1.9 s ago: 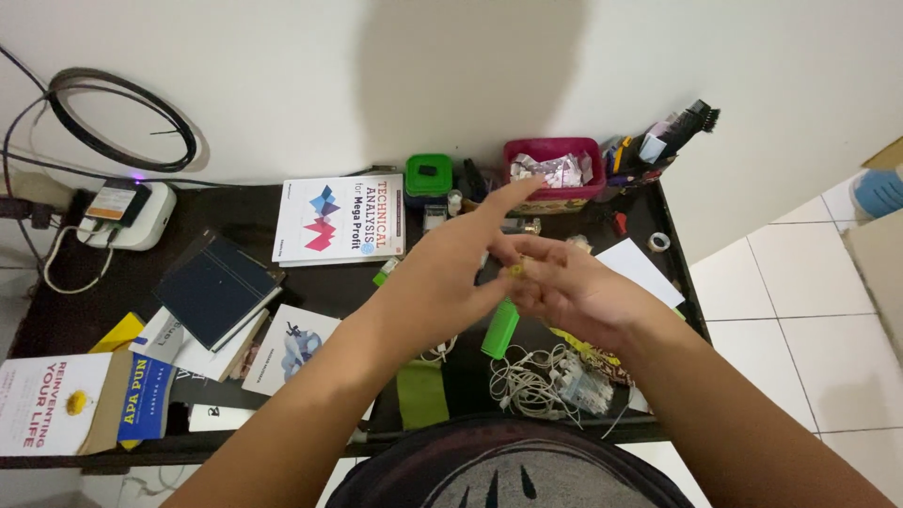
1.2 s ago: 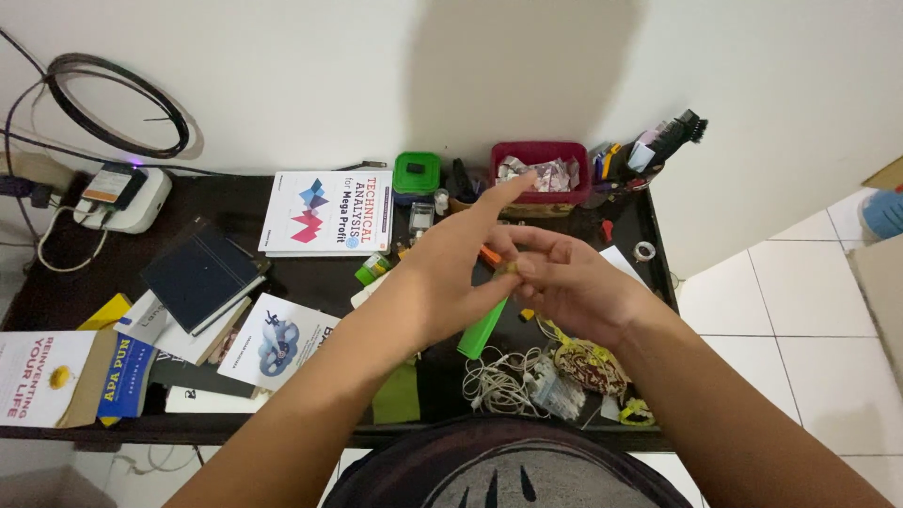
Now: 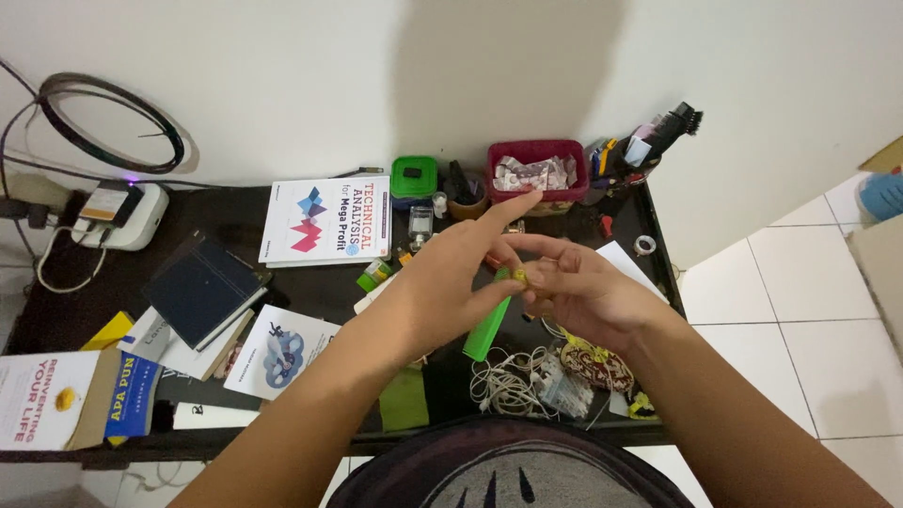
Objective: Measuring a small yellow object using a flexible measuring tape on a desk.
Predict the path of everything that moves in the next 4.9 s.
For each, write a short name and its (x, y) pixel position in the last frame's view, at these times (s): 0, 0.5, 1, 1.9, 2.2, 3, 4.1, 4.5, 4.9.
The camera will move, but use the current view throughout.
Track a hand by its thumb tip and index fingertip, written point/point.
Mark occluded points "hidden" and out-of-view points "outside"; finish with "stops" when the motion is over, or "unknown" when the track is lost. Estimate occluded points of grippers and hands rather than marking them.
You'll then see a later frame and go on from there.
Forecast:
left hand: (515, 288)/(537, 190) (505, 287)/(522, 189) (501, 289)/(528, 220) (509, 290)/(533, 212) (517, 295)/(530, 202) (503, 290)/(534, 215) (514, 302)/(539, 224) (520, 291)/(541, 210) (505, 289)/(539, 221)
right hand: (529, 269)/(500, 244) (508, 275)/(491, 251) (518, 276)/(501, 255) (521, 269)/(489, 257) (521, 273)/(493, 254) (518, 278)/(496, 260) (526, 288)/(497, 257) (521, 277)/(497, 259) (519, 274)/(492, 252)

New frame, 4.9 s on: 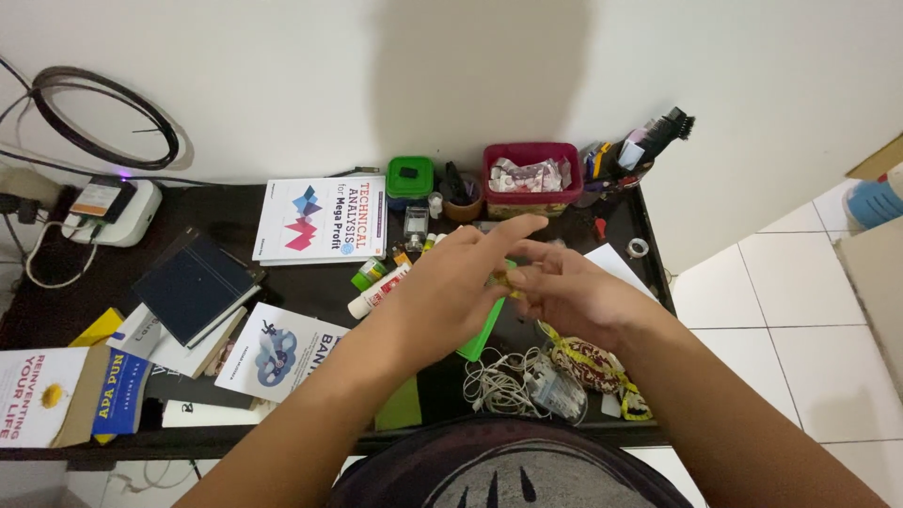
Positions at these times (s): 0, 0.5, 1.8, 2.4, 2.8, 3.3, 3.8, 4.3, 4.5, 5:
yellow flexible measuring tape: (505, 284) (502, 278) (540, 327) (549, 332) (519, 309) (507, 292) (502, 286) (510, 347) (454, 293) (454, 298)
left hand: (504, 287)/(538, 218) (502, 285)/(533, 222) (499, 288)/(524, 213) (505, 291)/(540, 220) (509, 300)/(554, 242) (504, 295)/(543, 236) (509, 307)/(525, 231) (465, 303)/(489, 242) (455, 297)/(468, 226) (444, 303)/(457, 254)
right hand: (517, 272)/(489, 251) (515, 272)/(489, 260) (498, 282)/(485, 265) (514, 275)/(494, 248) (514, 286)/(492, 274) (518, 289)/(494, 264) (514, 278)/(491, 261) (463, 302)/(452, 287) (462, 294)/(447, 278) (460, 283)/(446, 276)

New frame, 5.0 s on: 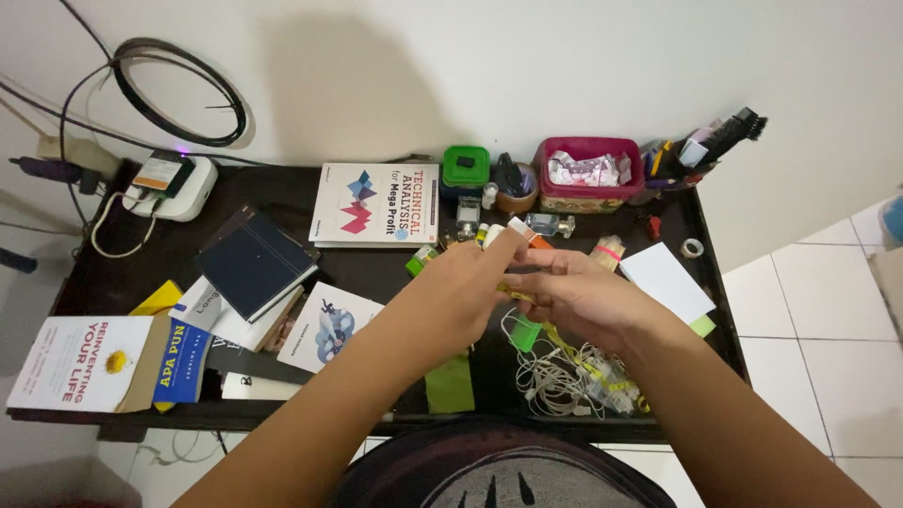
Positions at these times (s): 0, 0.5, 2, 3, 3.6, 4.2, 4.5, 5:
yellow flexible measuring tape: (509, 291) (532, 283) (622, 301) (663, 317) (588, 281) (554, 278) (555, 269) (556, 263)
left hand: (502, 295)/(521, 247) (525, 293)/(555, 237) (639, 316)/(672, 231) (666, 321)/(690, 245) (603, 299)/(619, 216) (558, 289)/(588, 207) (563, 287)/(592, 198) (563, 281)/(592, 191)
right hand: (515, 275)/(497, 267) (546, 267)/(519, 264) (627, 295)/(591, 270) (643, 293)/(610, 289) (598, 275)/(582, 289) (562, 252)/(525, 268) (562, 260)/(537, 273) (568, 259)/(553, 281)

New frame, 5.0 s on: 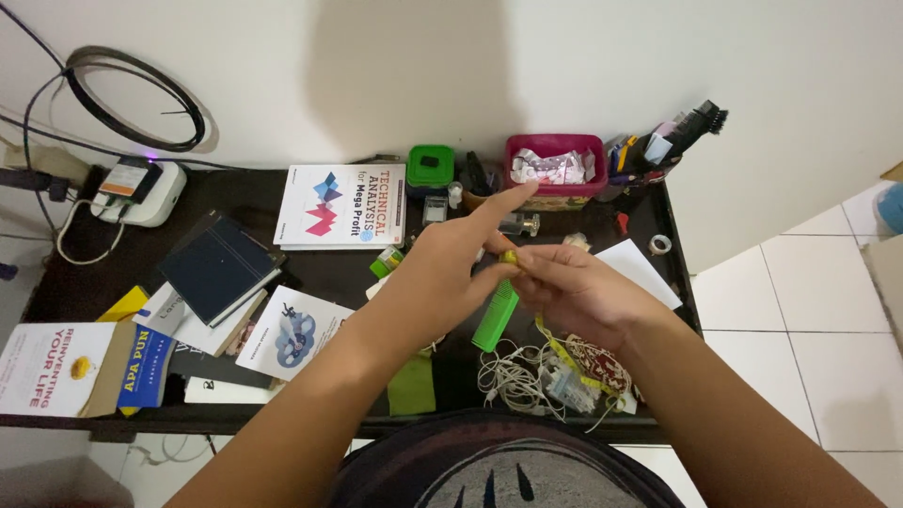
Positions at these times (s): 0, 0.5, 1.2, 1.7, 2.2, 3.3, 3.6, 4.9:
left hand: (512, 274)/(533, 184) (519, 261)/(534, 179) (520, 270)/(542, 208) (528, 272)/(548, 181) (529, 266)/(541, 171) (516, 272)/(533, 180) (515, 271)/(527, 176) (526, 286)/(540, 190)
right hand: (524, 253)/(511, 275) (535, 239)/(527, 269) (528, 243)/(517, 266) (534, 233)/(514, 257) (536, 235)/(513, 264) (527, 249)/(509, 266) (526, 247)/(514, 269) (535, 255)/(529, 286)

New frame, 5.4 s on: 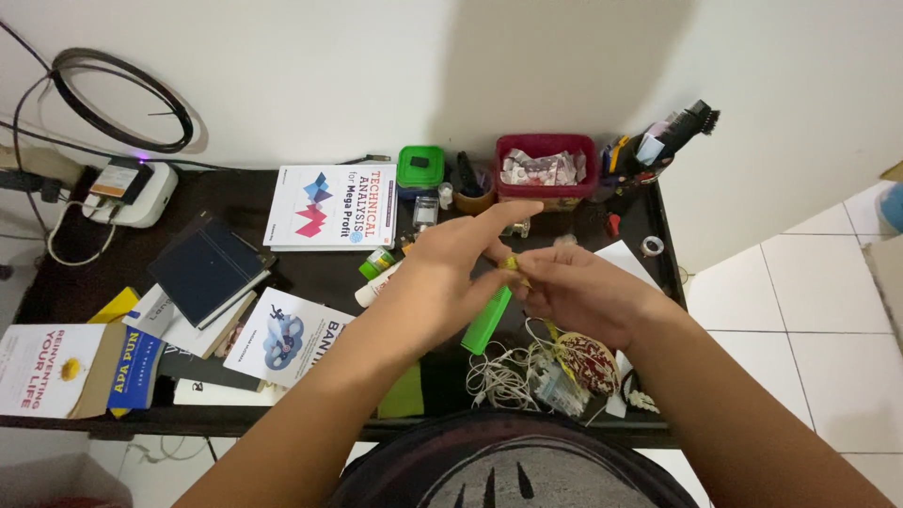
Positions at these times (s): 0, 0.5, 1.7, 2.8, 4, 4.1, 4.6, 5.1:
yellow flexible measuring tape: (511, 262) (512, 278) (493, 264) (503, 272) (536, 280) (542, 282) (575, 276) (524, 281)
left hand: (510, 277)/(533, 207) (518, 293)/(551, 211) (495, 284)/(491, 194) (503, 290)/(517, 194) (549, 297)/(572, 224) (558, 298)/(576, 229) (584, 294)/(595, 222) (525, 283)/(553, 210)
right hand: (526, 256)/(514, 279) (524, 267)/(521, 290) (517, 249)/(509, 274) (520, 273)/(510, 280) (548, 272)/(549, 299) (552, 273)/(547, 298) (586, 262)/(577, 294) (529, 267)/(529, 294)

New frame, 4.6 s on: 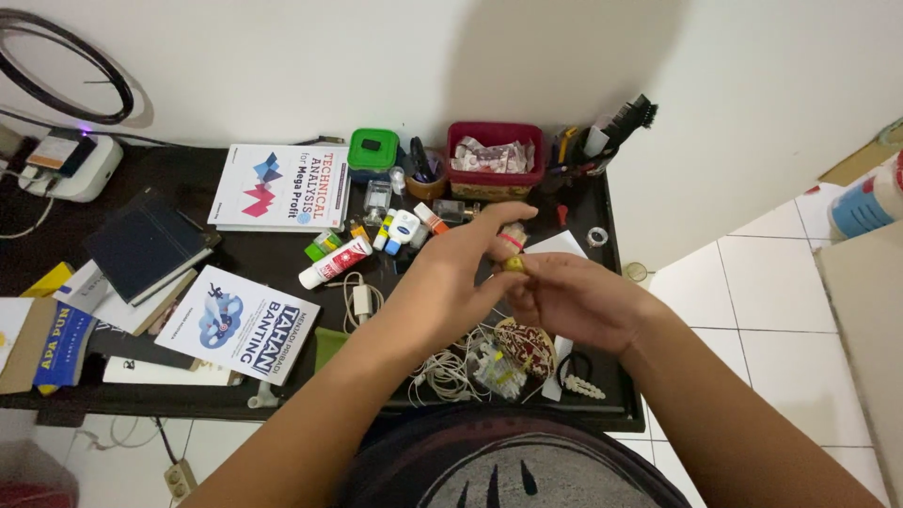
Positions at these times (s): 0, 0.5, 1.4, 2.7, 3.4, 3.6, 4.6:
yellow flexible measuring tape: (514, 264) (466, 268) (431, 240) (473, 269) (455, 260) (443, 256) (433, 256)
left hand: (518, 282)/(529, 209) (463, 269)/(491, 196) (433, 253)/(420, 163) (477, 285)/(479, 196) (458, 272)/(463, 205) (447, 269)/(451, 193) (429, 272)/(441, 175)
right hand: (528, 251)/(518, 283) (474, 255)/(475, 282) (450, 234)/(436, 259) (492, 261)/(485, 282) (472, 248)/(462, 269) (461, 248)/(449, 270) (453, 248)/(447, 280)

